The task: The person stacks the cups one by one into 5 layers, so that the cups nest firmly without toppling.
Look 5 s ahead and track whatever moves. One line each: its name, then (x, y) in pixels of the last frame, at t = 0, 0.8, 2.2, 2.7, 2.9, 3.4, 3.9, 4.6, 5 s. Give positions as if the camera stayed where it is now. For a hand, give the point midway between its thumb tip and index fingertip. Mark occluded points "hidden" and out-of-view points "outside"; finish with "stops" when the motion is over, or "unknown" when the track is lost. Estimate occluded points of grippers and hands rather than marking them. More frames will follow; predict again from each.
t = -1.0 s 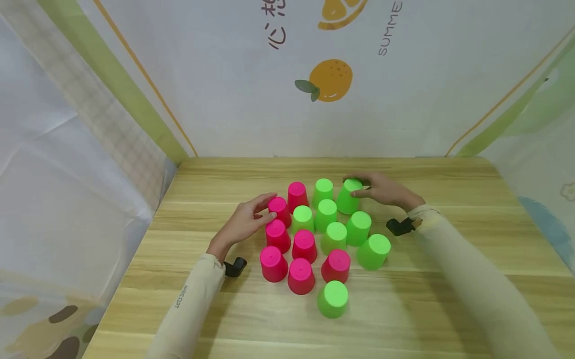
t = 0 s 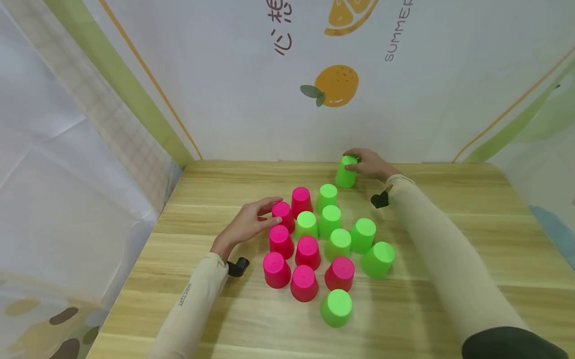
pink plastic cup: (283, 216) (279, 214) (304, 173) (314, 168) (319, 168) (325, 165) stops
left hand: (278, 210) (274, 210) (300, 164) (313, 160) (315, 160) (321, 157) (318, 154) (299, 177) (292, 191)
right hand: (340, 161) (341, 152) (384, 187) (374, 200) (371, 204) (365, 206) (363, 206) (356, 231) (356, 232)

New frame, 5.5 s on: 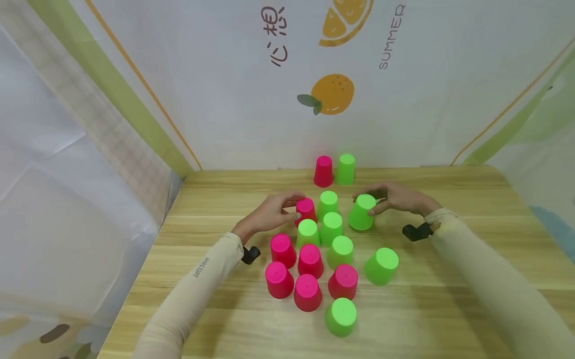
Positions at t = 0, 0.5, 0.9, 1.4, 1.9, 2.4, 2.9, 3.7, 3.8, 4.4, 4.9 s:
green plastic cup: (362, 212) (366, 186) (369, 172) stops
pink plastic cup: (305, 211) (306, 211) (305, 211) (306, 210) (301, 208) (297, 190) (299, 174) (304, 172) stops
green plastic cup: (382, 265) (382, 265) (382, 265) (382, 265) (382, 265) (382, 265) (382, 265) (384, 265) (384, 265) (383, 265) (380, 241)
left hand: (299, 207) (304, 207) (304, 207) (302, 209) (299, 203) (295, 183) (297, 166) (302, 164) (301, 164) (292, 166) (285, 217)
right hand: (356, 207) (359, 177) (363, 162) (362, 158) (363, 160) (372, 185) (366, 245) (382, 259) (382, 259) (381, 259) (378, 234)

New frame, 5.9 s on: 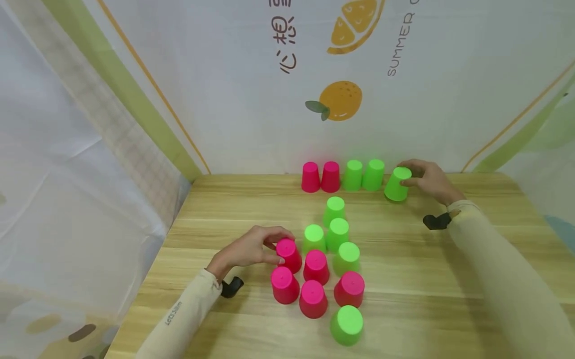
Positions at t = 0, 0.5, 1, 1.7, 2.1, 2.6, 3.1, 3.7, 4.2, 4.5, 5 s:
green plastic cup: (398, 184) (400, 176) (393, 174) (393, 173) (398, 174) stops
pink plastic cup: (288, 255) (289, 256) (287, 254) (285, 220) (295, 195) (303, 183) (315, 161) (319, 155) stops
left hand: (286, 252) (286, 253) (285, 254) (282, 216) (293, 189) (301, 176) (312, 153) (317, 145) (318, 146) (314, 149) (293, 168)
right hand: (395, 174) (400, 165) (394, 165) (396, 167) (406, 170) (400, 172) (404, 184) (360, 236) (353, 263) (352, 256) (343, 255)

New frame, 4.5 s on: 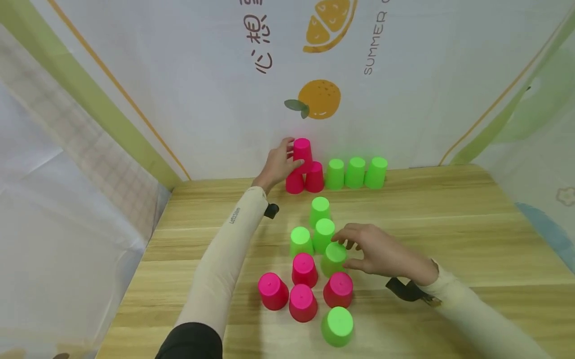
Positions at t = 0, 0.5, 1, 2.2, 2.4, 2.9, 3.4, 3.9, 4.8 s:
green plastic cup: (334, 258) (332, 258) (332, 258) (341, 233) (340, 221) (333, 183) (327, 166) (326, 156) (323, 154)
pink plastic cup: (273, 291) (273, 291) (273, 291) (271, 290) (271, 289) (272, 289) (271, 289) (272, 290) (250, 264)
left hand: (295, 149) (275, 169) (267, 211) (270, 283) (270, 285) (270, 287) (269, 288) (268, 289) (246, 260)
right hand: (335, 256) (327, 255) (324, 256) (337, 227) (336, 212) (328, 173) (320, 157) (321, 146) (324, 145)

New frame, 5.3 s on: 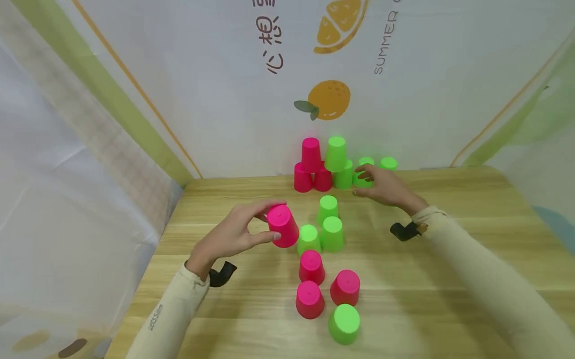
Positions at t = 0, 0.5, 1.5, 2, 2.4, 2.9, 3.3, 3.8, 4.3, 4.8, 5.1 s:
pink plastic cup: (283, 226) (318, 187) (361, 147) (364, 148) (363, 151) stops
pink plastic cup: (345, 287) (345, 287) (345, 287) (345, 287) (345, 287) (345, 287) (345, 290) (345, 288) (342, 283) (352, 263) (360, 241)
left hand: (280, 221) (317, 181) (360, 139) (365, 139) (363, 142) (357, 148) (355, 142) (332, 167) (304, 250) (303, 294) (305, 295)
right hand: (350, 182) (353, 255) (352, 268) (352, 271) (352, 273) (350, 279) (343, 286) (340, 285) (336, 279) (347, 256) (355, 234)

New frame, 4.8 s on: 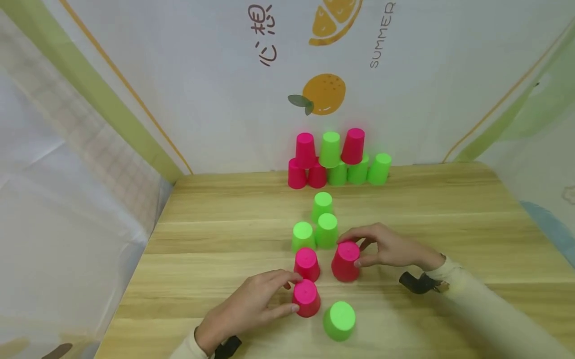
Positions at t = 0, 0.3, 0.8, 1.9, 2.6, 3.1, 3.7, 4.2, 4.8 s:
pink plastic cup: (347, 261) (355, 239) (365, 197) (377, 146) stops
pink plastic cup: (306, 298) (306, 299) (306, 300) (307, 300) (305, 301) (294, 283) (293, 223) (299, 173) (312, 143)
left hand: (297, 293) (299, 294) (302, 296) (303, 299) (301, 301) (292, 279) (288, 217) (294, 165) (310, 133)
right hand: (342, 254) (350, 232) (363, 188) (374, 134) (375, 136) (379, 135) (390, 141) (356, 222) (347, 320)

